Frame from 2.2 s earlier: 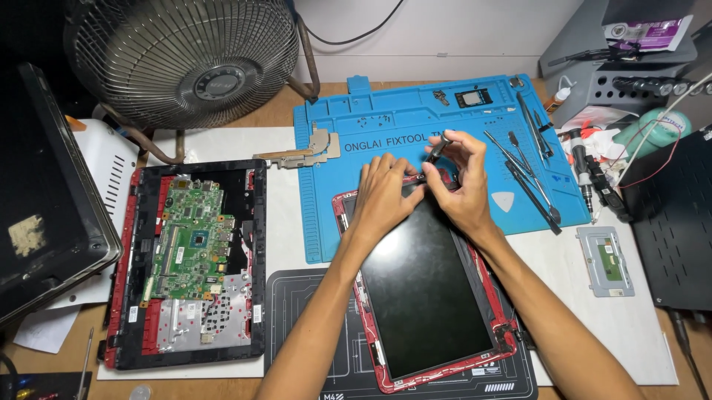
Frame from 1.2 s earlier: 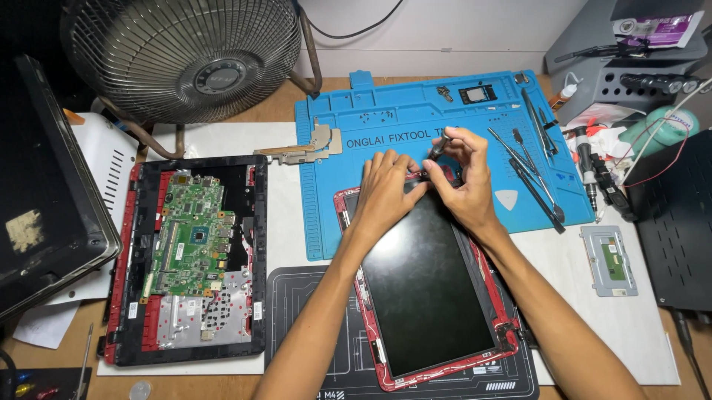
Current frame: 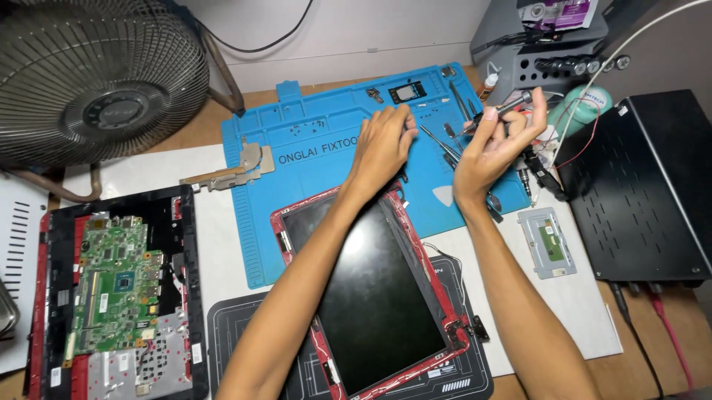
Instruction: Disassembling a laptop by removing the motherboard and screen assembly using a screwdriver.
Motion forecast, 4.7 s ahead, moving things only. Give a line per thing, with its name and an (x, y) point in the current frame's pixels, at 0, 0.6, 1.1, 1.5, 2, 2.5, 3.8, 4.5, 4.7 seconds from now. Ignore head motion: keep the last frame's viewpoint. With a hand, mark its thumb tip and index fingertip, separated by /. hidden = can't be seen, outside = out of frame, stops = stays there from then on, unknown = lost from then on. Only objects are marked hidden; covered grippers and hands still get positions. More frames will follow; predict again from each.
red-framed laptop screen assembly: (370, 291) (370, 291) (370, 291) (374, 287) (381, 273) stops
black precision screwdriver with silver cap: (496, 112) (496, 108) (493, 109) (487, 114) (488, 115) (484, 113) (318, 153) stops
left hand: (415, 131)/(408, 131) (431, 112)/(433, 114) (411, 115)/(419, 111) (327, 205)/(313, 204) (357, 205)/(340, 178) (332, 172)/(332, 171) (295, 176)/(314, 170) (309, 180)/(324, 167) (310, 177)/(322, 161)
right hand: (499, 114)/(545, 96) (493, 112)/(531, 92) (489, 110)/(528, 91) (489, 111)/(527, 93) (490, 112)/(528, 93) (482, 111)/(514, 90) (317, 158)/(328, 127) (312, 168)/(328, 141) (312, 169)/(322, 144)

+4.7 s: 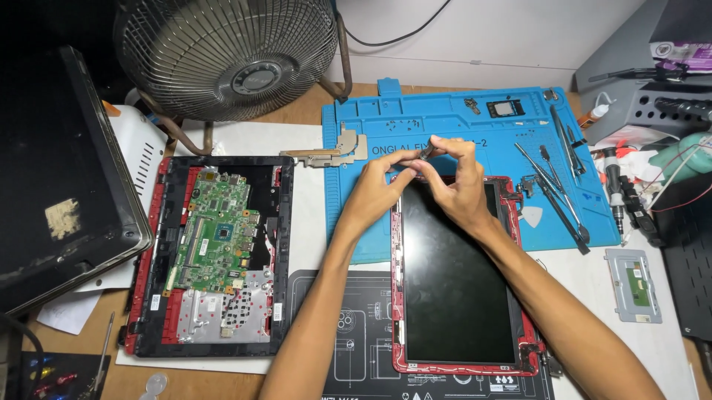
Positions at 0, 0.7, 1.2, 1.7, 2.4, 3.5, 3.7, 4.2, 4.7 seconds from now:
left hand: (413, 170)/(426, 158) (417, 171)/(414, 163) (417, 171)/(414, 161) (419, 171)/(412, 161) (418, 175)/(420, 157) (420, 172)/(413, 156) stops
right hand: (415, 163)/(434, 141) (413, 164)/(427, 135) (416, 163)/(428, 136) (414, 164)/(427, 137) (425, 156)/(432, 127) (421, 160)/(431, 132) stops

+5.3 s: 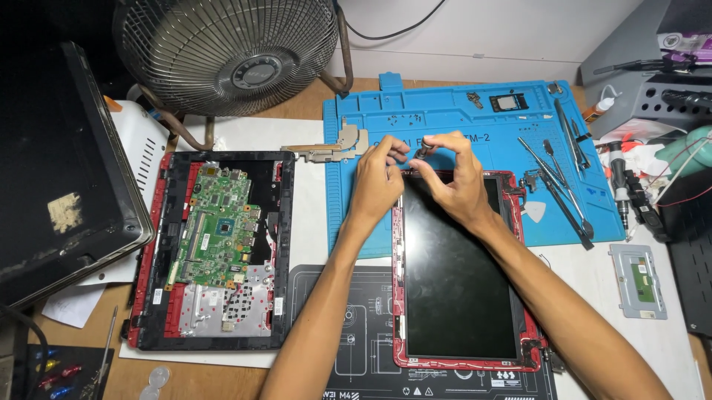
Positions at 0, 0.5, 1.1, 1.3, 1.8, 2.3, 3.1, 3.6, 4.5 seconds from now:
black precision screwdriver with silver cap: (422, 151) (423, 150) (425, 150) (424, 148) (428, 149) (424, 149) (422, 149) (464, 128) (555, 158)
left hand: (392, 170)/(408, 154) (395, 175)/(415, 157) (394, 173)/(416, 158) (393, 173)/(415, 159) (394, 173)/(416, 160) (395, 171)/(416, 159) (397, 172)/(413, 160) (420, 172)/(416, 169) (378, 179)/(366, 202)
right hand: (415, 162)/(428, 139) (418, 159)/(433, 135) (417, 158)/(436, 134) (421, 156)/(435, 131) (420, 157)/(437, 132) (419, 158)/(434, 132) (422, 158)/(434, 130) (467, 131)/(502, 99) (558, 154)/(545, 151)

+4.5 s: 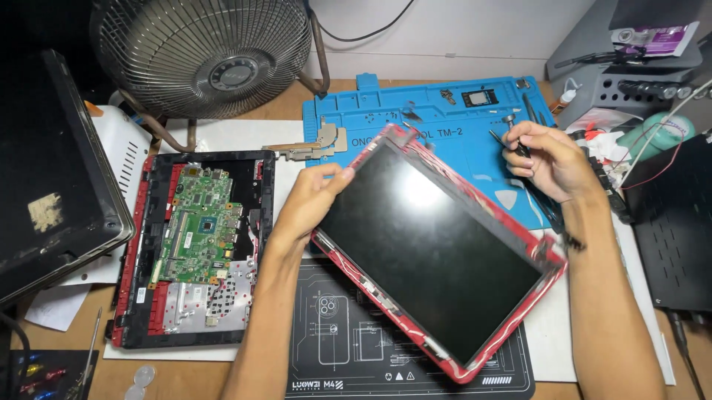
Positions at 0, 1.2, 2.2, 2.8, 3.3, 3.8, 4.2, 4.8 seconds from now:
red-framed laptop screen assembly: (437, 250) (425, 236) (427, 264) (436, 253) stops
black precision screwdriver with silver cap: (520, 147) (534, 194) (482, 143) (462, 141) (453, 143) (449, 145) (448, 143) (423, 126)
left hand: (352, 170)/(342, 193) (333, 211)/(320, 191) (405, 167)/(404, 154) (402, 160)/(400, 146) (408, 171)/(406, 153) (408, 171)/(405, 152) (408, 171)/(404, 151) (401, 167)/(399, 146)
right hand: (523, 142)/(511, 140) (484, 184)/(487, 187) (471, 147)/(453, 151) (457, 143)/(452, 132) (447, 145)/(452, 137) (444, 146)/(447, 137) (443, 144)/(447, 135) (419, 126)/(439, 101)

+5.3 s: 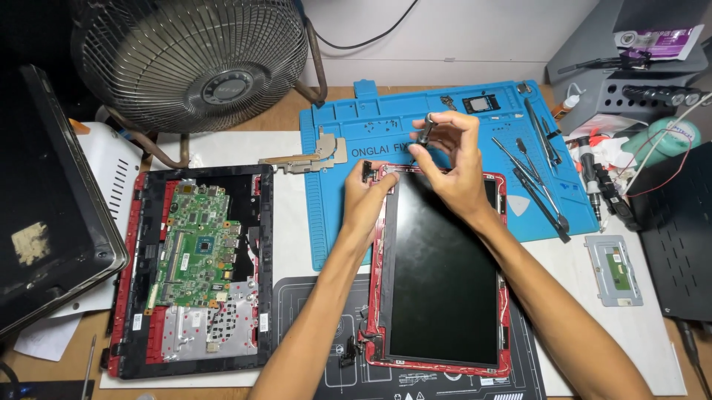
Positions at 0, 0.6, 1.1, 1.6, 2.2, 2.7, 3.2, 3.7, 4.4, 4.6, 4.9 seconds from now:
black precision screwdriver with silver cap: (424, 136) (415, 143) (415, 141) (406, 148) (403, 152) (404, 154) (403, 146) (405, 147) (412, 139) (437, 149) (506, 157)
left hand: (397, 175)/(390, 164) (401, 173)/(390, 167) (382, 168)/(387, 168) (369, 163)/(372, 161) (387, 165)/(395, 155) (402, 169)/(403, 154) (387, 176)/(392, 162) (397, 181)/(393, 171) (397, 175)/(393, 176) (402, 173)/(397, 177) (424, 181)/(410, 184)
right hand: (412, 148)/(435, 117) (403, 154)/(427, 122) (412, 151)/(424, 121) (408, 153)/(418, 125) (405, 148)/(409, 132) (406, 149)/(412, 136) (398, 160)/(412, 122) (405, 157)/(414, 123) (404, 153)/(408, 130) (423, 155)/(428, 138) (486, 158)/(495, 150)

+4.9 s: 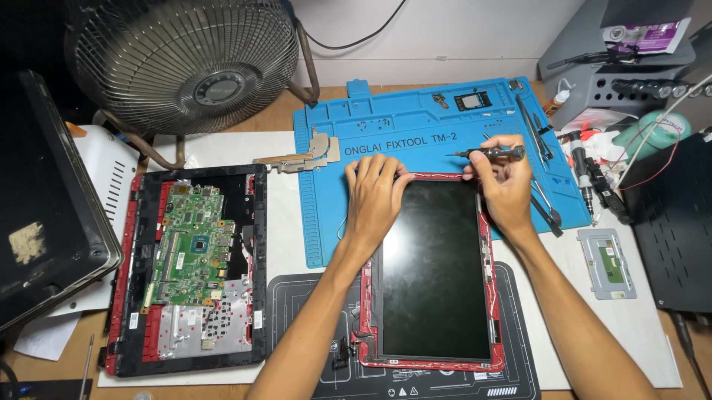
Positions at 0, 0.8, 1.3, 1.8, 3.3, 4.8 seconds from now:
black precision screwdriver with silver cap: (495, 152) (576, 148) (578, 147) (577, 148) (546, 149) (475, 160)
left hand: (414, 177)/(401, 180) (498, 132)/(495, 135) (505, 125)/(506, 127) (500, 120)/(506, 123) (367, 148)/(367, 148) (431, 175)/(428, 142)
right hand: (475, 153)/(484, 145) (573, 137)/(580, 136) (569, 136)/(575, 137) (571, 137)/(576, 139) (536, 140)/(539, 140) (462, 156)/(463, 138)

